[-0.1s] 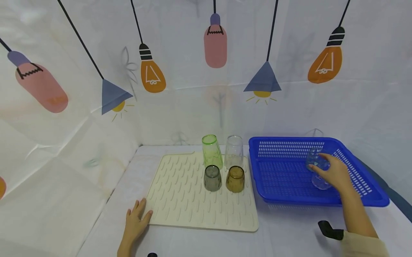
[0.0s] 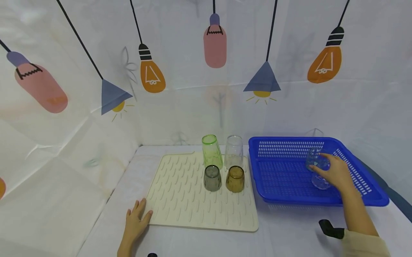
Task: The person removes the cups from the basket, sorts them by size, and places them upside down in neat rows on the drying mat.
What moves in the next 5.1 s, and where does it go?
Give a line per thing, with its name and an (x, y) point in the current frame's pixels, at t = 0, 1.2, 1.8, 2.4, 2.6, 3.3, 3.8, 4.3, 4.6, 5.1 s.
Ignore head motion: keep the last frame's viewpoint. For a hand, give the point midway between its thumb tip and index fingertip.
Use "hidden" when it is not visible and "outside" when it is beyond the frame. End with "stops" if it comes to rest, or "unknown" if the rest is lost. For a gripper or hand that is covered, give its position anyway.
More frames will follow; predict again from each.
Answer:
short clear glass: (322, 176) (315, 170) (311, 164) (293, 167) (285, 167) (262, 170) (251, 173) (240, 176) (236, 176) (230, 176)
left hand: (145, 209) (146, 209) (145, 209) (146, 209) (146, 209) (146, 209) (154, 202) (183, 188) (201, 180) (220, 173)
right hand: (321, 162) (324, 168) (320, 161) (297, 163) (289, 163) (264, 167) (252, 171) (242, 174) (236, 175) (228, 175)

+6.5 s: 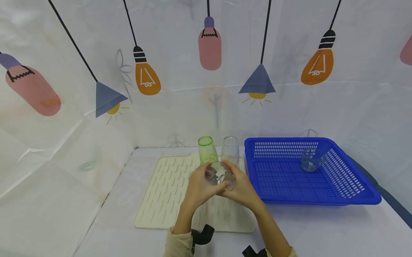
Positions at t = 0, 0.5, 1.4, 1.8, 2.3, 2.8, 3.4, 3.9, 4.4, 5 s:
short clear glass: (220, 175) (219, 175) (221, 176) (221, 175) (215, 175) (209, 171) (199, 167) (193, 171) (192, 176) (190, 178)
left hand: (222, 174) (211, 175) (206, 179) (175, 193) (141, 210) (140, 213) stops
right hand: (221, 177) (230, 176) (226, 176) (227, 174) (222, 173) (213, 168) (198, 166) (190, 170) (189, 175) (187, 175)

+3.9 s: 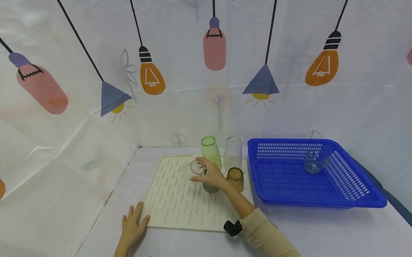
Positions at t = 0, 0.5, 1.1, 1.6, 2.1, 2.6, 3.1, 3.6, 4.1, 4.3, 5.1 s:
short clear glass: (196, 171) (195, 176) stops
right hand: (193, 170) (192, 175) (190, 174) (196, 169) (218, 168) (250, 166) (282, 158) (307, 149) (315, 148) (315, 147) (324, 137)

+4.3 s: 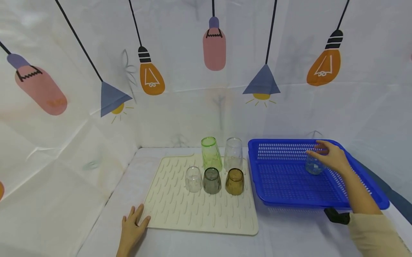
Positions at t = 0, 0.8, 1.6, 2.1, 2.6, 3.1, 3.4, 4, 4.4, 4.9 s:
short pale green glass: (314, 163) (314, 163) (315, 163) (313, 162) (310, 146) (306, 145) (299, 147) (283, 155) (268, 161) (252, 166)
left hand: (143, 215) (143, 215) (142, 216) (143, 216) (143, 216) (143, 211) (147, 206) (169, 190) (185, 181) (206, 177)
right hand: (316, 147) (325, 137) (320, 157) (320, 158) (316, 141) (312, 139) (306, 141) (286, 151) (271, 157) (253, 162)

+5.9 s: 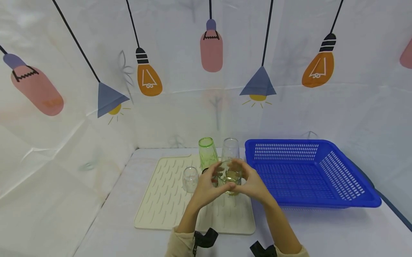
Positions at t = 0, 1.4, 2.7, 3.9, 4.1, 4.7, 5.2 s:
short pale green glass: (230, 175) (227, 177) (224, 177) (228, 174) (226, 173) (215, 169) (200, 165)
left hand: (228, 173) (231, 177) (216, 179) (154, 195) (144, 202) (139, 214) (140, 215)
right hand: (230, 174) (227, 182) (231, 177) (233, 172) (231, 171) (216, 168) (200, 163)

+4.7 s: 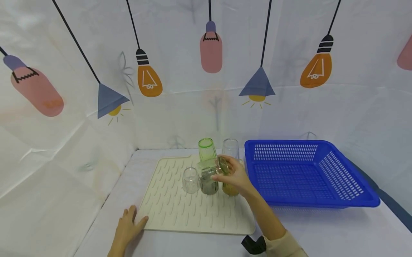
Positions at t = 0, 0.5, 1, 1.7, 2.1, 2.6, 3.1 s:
short pale green glass: (215, 169) (199, 165) (185, 167) (175, 175) (172, 180) stops
right hand: (216, 168) (199, 163) (183, 165) (170, 173) (168, 179) (167, 178) (169, 175)

